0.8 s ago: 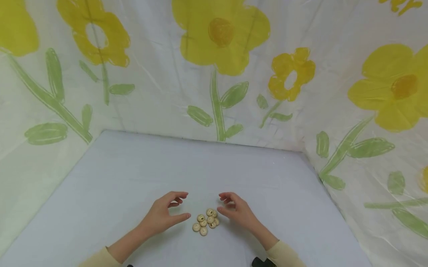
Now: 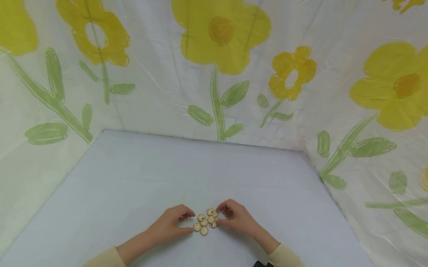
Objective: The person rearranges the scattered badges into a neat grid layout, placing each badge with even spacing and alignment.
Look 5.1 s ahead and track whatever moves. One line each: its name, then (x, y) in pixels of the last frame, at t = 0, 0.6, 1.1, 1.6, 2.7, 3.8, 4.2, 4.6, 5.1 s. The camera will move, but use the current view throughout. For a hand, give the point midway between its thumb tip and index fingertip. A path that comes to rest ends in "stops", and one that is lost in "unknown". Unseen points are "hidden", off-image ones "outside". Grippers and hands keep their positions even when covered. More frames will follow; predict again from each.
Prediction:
round cream badge: (217, 221) (217, 221) (218, 221) (216, 222) (218, 221) (211, 195) (209, 180) (205, 174) (199, 166)
right hand: (214, 216) (213, 219) (212, 222) (211, 223) (215, 222) (209, 196) (206, 182) (203, 174) (197, 166)

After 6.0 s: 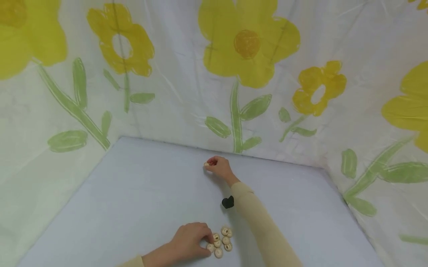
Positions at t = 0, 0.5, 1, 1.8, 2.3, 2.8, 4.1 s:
right hand: (204, 165) (201, 162) (201, 162) (201, 162) (205, 160) (213, 162) (221, 192)

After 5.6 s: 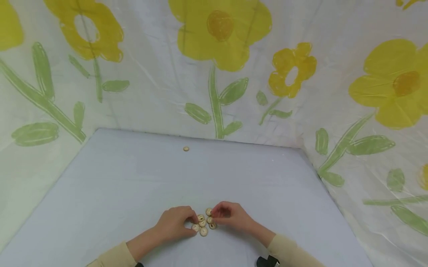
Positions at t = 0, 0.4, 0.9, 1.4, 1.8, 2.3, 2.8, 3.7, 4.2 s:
round cream badge with dark spot: (213, 225) (213, 225) (212, 226) (212, 225) (213, 225) (213, 225) (212, 219) (211, 209) (210, 198)
right hand: (209, 218) (209, 222) (209, 226) (209, 226) (209, 225) (210, 225) (210, 219) (208, 209) (207, 198)

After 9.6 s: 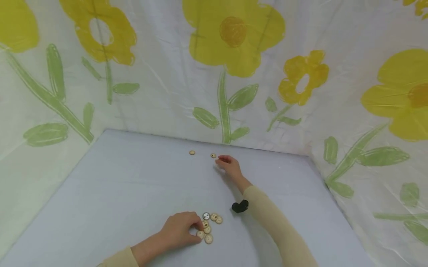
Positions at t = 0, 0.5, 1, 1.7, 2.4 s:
right hand: (215, 159) (220, 167) (221, 179) (219, 195) (218, 210)

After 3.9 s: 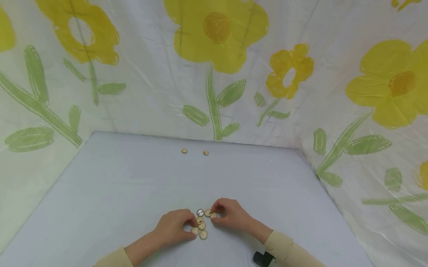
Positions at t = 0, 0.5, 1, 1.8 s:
round cream badge: (213, 216) (214, 216) (214, 214) (216, 202)
right hand: (209, 217) (210, 217) (210, 214) (213, 203)

